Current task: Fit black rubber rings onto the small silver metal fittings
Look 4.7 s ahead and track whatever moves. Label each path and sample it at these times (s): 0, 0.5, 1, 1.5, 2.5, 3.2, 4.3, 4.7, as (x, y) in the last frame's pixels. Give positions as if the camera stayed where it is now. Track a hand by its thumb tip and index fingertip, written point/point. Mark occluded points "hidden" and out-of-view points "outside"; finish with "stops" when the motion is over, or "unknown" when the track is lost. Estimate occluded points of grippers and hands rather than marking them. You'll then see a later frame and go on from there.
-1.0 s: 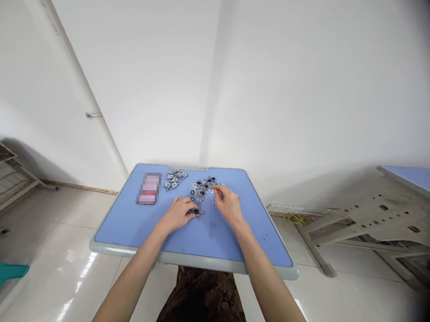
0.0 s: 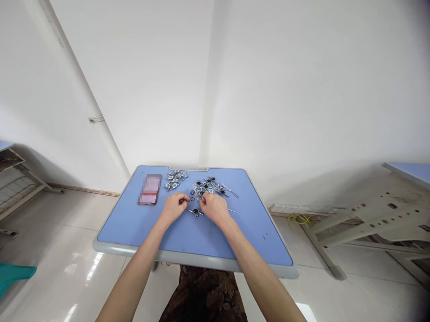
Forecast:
left hand: (183, 203)/(190, 201) (184, 204)/(191, 203) (187, 207)/(196, 208) (191, 210)/(200, 204) (181, 199)/(189, 197) (196, 204)/(200, 202) (192, 206)/(200, 204) (190, 205)/(199, 202)
right hand: (201, 199)/(203, 203) (202, 211)/(201, 215) (203, 212)/(203, 218) (214, 198)/(213, 202) (223, 205)/(221, 204) (207, 205)/(203, 209) (205, 210)/(203, 213) (208, 212)/(208, 215)

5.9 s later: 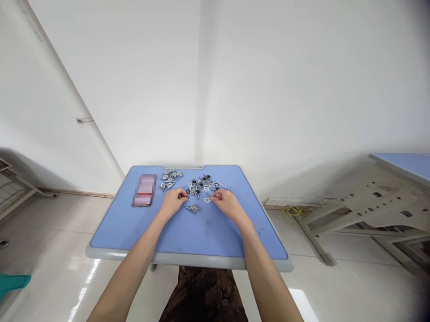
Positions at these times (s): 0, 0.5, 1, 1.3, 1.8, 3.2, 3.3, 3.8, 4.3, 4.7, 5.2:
small red-handled screwdriver: hidden hidden hidden hidden hidden (216, 204) (214, 203) (207, 201) stops
black rubber ring: (187, 197) (198, 199) (200, 204) (198, 209) (196, 207) hidden hidden hidden hidden hidden hidden
left hand: (187, 198)/(188, 198) (199, 203)/(196, 198) (195, 200)/(195, 196) (190, 200)/(194, 198) (191, 203)/(197, 202) (196, 213)/(198, 212) (195, 213)/(198, 212) (194, 213)/(196, 211) (192, 209)/(196, 210) stops
right hand: (211, 197)/(213, 201) (199, 200)/(201, 204) (201, 203)/(202, 207) (201, 209)/(200, 212) (201, 205)/(199, 208) (224, 180)/(215, 191) (222, 181)/(213, 193) (212, 186)/(208, 197) stops

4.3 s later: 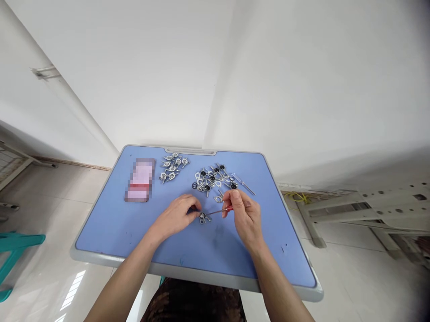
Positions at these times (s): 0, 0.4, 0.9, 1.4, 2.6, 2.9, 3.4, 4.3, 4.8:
left hand: (197, 212)/(202, 212) (197, 211)/(202, 211) (196, 213)/(202, 212) (197, 211)/(203, 210) (199, 219)/(204, 213) (199, 217)/(205, 214) (200, 217)/(205, 216) (193, 206)/(199, 205) (193, 202)/(197, 202)
right hand: (233, 190)/(223, 202) (231, 190)/(223, 202) (231, 189)/(222, 201) (233, 187)/(224, 199) (231, 188)/(223, 201) (234, 188)/(225, 201) (232, 189)/(223, 201) (223, 199)/(224, 199) (219, 200)/(220, 196)

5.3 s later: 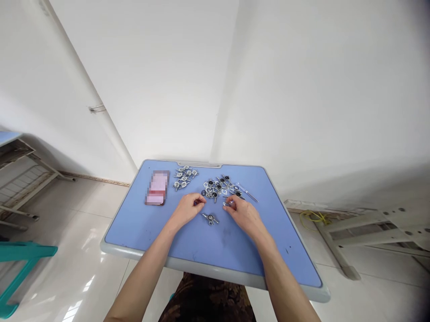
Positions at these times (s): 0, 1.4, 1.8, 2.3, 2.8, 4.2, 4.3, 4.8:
silver ring-shaped cover plate: (225, 207) (215, 207) (216, 210) (217, 211) (216, 221) (211, 216) stops
left hand: (202, 204)/(207, 204) (213, 208)/(215, 209) (213, 209)/(214, 211) (213, 208)/(213, 211) (207, 209)/(210, 209) (210, 219)/(214, 211) (211, 218)/(214, 213) (211, 219)/(213, 216)
right hand: (226, 206)/(226, 204) (219, 210)/(216, 210) (219, 208)/(219, 212) (221, 208)/(222, 213) (221, 221)/(220, 226) (216, 211)/(218, 217) (217, 211)/(218, 216) (223, 219)/(220, 221)

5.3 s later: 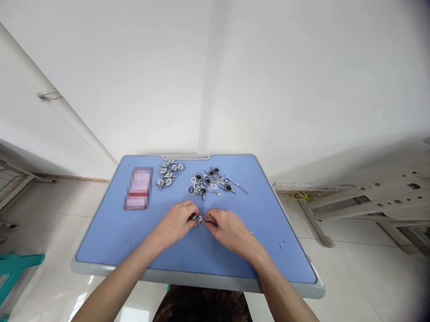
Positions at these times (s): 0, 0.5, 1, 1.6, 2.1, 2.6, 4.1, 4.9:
small red-handled screwdriver: (210, 223) (209, 228) (212, 232) (216, 233) (214, 239) (215, 236) hidden (244, 207)
left hand: (195, 219)/(199, 220) (194, 224)/(199, 223) stops
right hand: (210, 221)/(210, 227) (209, 226)/(210, 232) (211, 230)/(211, 235) (216, 234)/(210, 237) (214, 236)/(204, 236) (212, 233)/(204, 234) (232, 192)/(227, 191) (213, 192)/(208, 189)

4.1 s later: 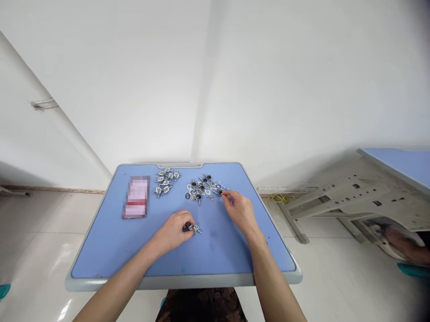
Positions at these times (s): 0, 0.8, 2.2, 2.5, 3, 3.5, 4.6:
small red-handled screwdriver: hidden (235, 209) hidden hidden hidden (212, 222) (205, 218)
right hand: (225, 197)/(220, 196) (208, 198)/(202, 195) (199, 224)/(200, 228) (197, 225)/(199, 228) (198, 223)/(200, 227) (212, 198)/(206, 206) (207, 210)/(201, 212)

